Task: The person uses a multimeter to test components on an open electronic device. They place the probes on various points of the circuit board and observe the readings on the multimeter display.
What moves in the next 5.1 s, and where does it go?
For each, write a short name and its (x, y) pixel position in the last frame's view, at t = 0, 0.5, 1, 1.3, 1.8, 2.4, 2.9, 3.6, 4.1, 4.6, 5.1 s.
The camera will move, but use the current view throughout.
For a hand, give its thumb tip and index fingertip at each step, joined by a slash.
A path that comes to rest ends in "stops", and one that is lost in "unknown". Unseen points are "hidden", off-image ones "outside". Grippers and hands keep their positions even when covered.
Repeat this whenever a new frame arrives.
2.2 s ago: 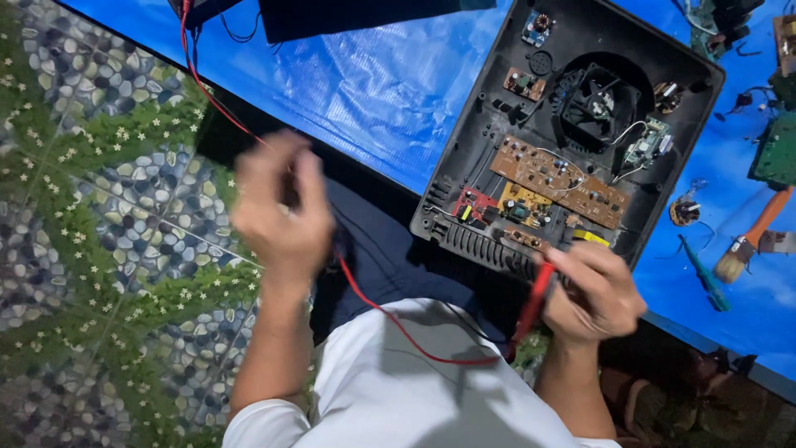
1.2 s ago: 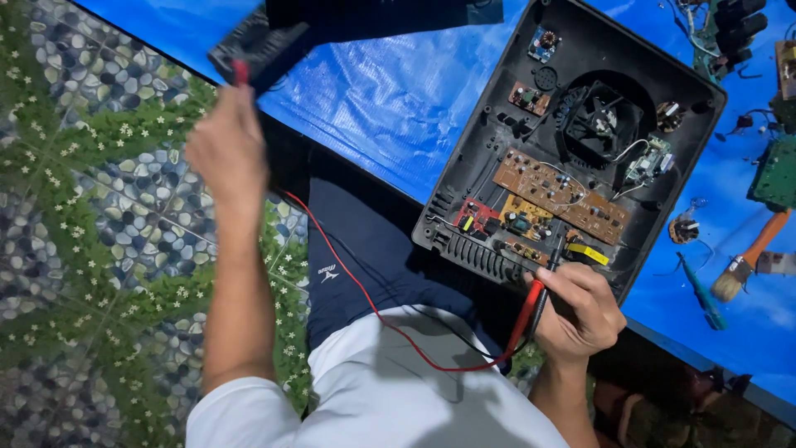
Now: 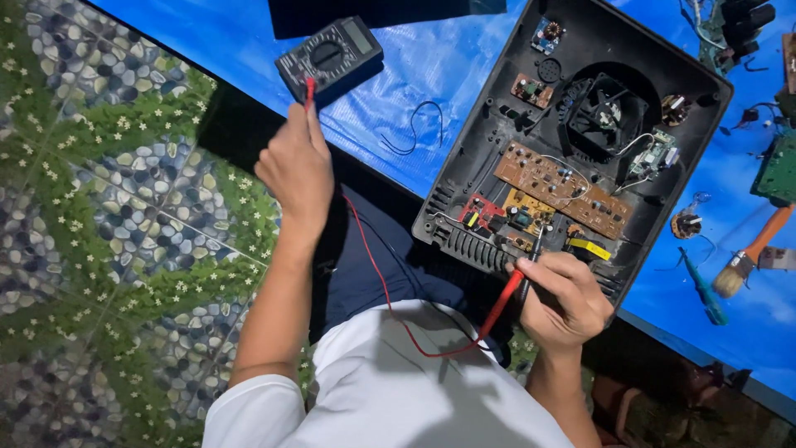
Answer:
black digital multimeter: (330, 59) (342, 48) (342, 48) (354, 37) (351, 41) (355, 62) (341, 72) stops
red test probe: (502, 300) (493, 292) (472, 273) (473, 272) (473, 271) (471, 267) (490, 269) (465, 205) (485, 175) (504, 161) (506, 160)
black test probe: (526, 281) (518, 271) (495, 262) (497, 260) (497, 251) (496, 258) (505, 252) (572, 224) (555, 178) (549, 171) (549, 169)
left hand: (314, 108)/(307, 130) (355, 111)/(327, 117) (334, 105)/(327, 120) (351, 25)/(316, 50) (339, 23)/(326, 48) (386, 80)/(358, 102) (508, 276)/(512, 276) (477, 220)/(466, 222) (487, 152)/(461, 182) (514, 130)/(489, 159) (523, 125)/(494, 147)
right hand: (517, 263)/(519, 264) (504, 260)/(511, 260) (491, 238)/(492, 240) (498, 240)/(496, 239) (496, 245)/(496, 238) (491, 244)/(489, 236) (498, 248)/(497, 233) (558, 213)/(562, 200) (551, 174)/(552, 167) (546, 168)/(549, 160) (542, 165)/(547, 156)

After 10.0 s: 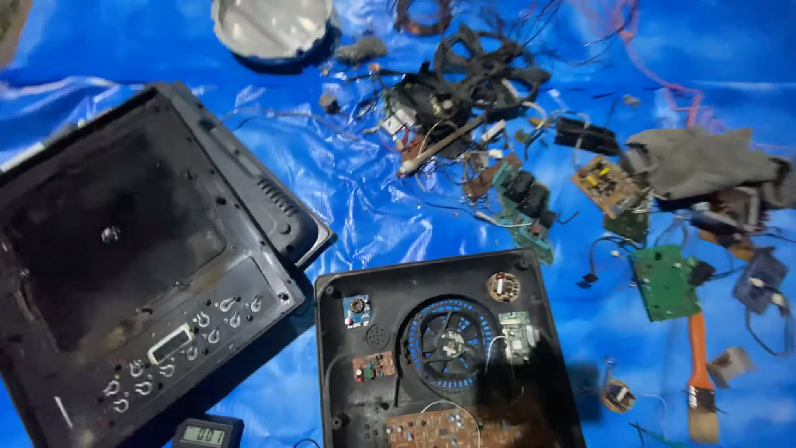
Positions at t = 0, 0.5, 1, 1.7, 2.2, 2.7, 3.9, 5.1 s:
black test probe: hidden outside outside outside outside (422, 423) (428, 415) (431, 415)

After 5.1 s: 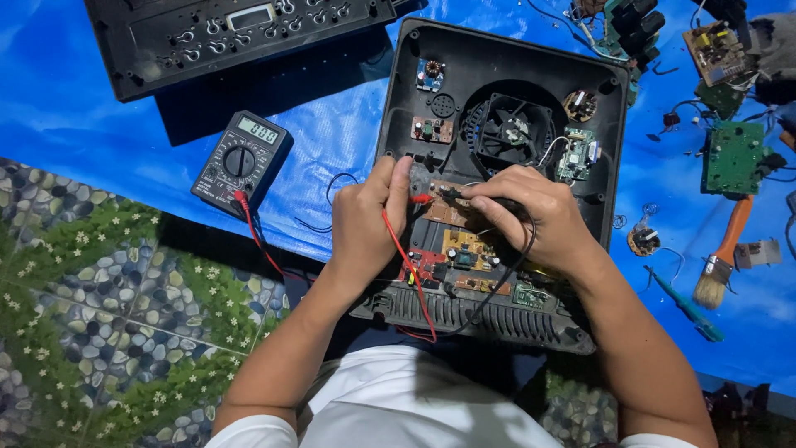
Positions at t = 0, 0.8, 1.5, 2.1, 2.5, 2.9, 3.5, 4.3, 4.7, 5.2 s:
left hand: (410, 166)/(397, 201) (412, 164)/(396, 202) (414, 166)/(398, 202) (414, 166)/(397, 201) (414, 166)/(397, 202) (412, 165)/(397, 203) (414, 166)/(397, 202) (428, 174)/(411, 203) stops

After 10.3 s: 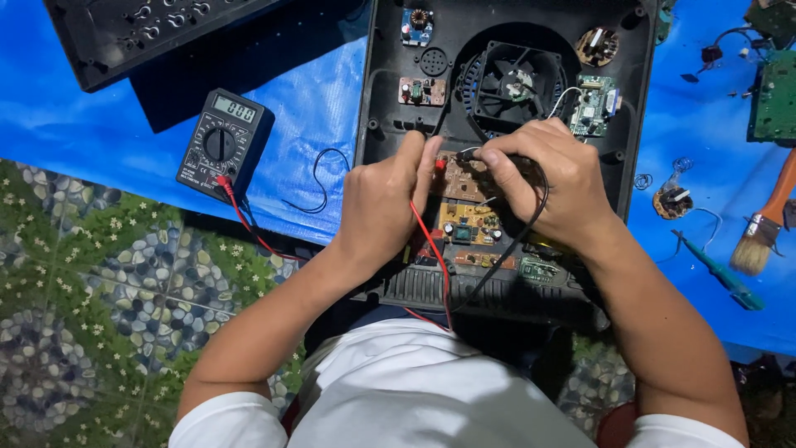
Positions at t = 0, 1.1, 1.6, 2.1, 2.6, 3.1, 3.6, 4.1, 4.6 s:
red test probe: (439, 165) (424, 167) (421, 167) (418, 168) (418, 168) (420, 169) (425, 172) stops
black test probe: (479, 154) (467, 168) (464, 176) (468, 177) (468, 178) (475, 171) (512, 174) (497, 163) (483, 162)
left hand: (442, 146)/(418, 179) (423, 148)/(407, 179) (419, 145)/(407, 176) (417, 144)/(403, 175) (413, 142)/(403, 173) (418, 147)/(409, 177) stops
right hand: (488, 150)/(482, 156) (463, 161)/(454, 151) (463, 173)/(450, 165) (456, 176)/(442, 158) (452, 175)/(441, 158) (460, 177)/(459, 153) (479, 162)/(504, 164) (485, 154)/(483, 157) (480, 152)/(474, 159)

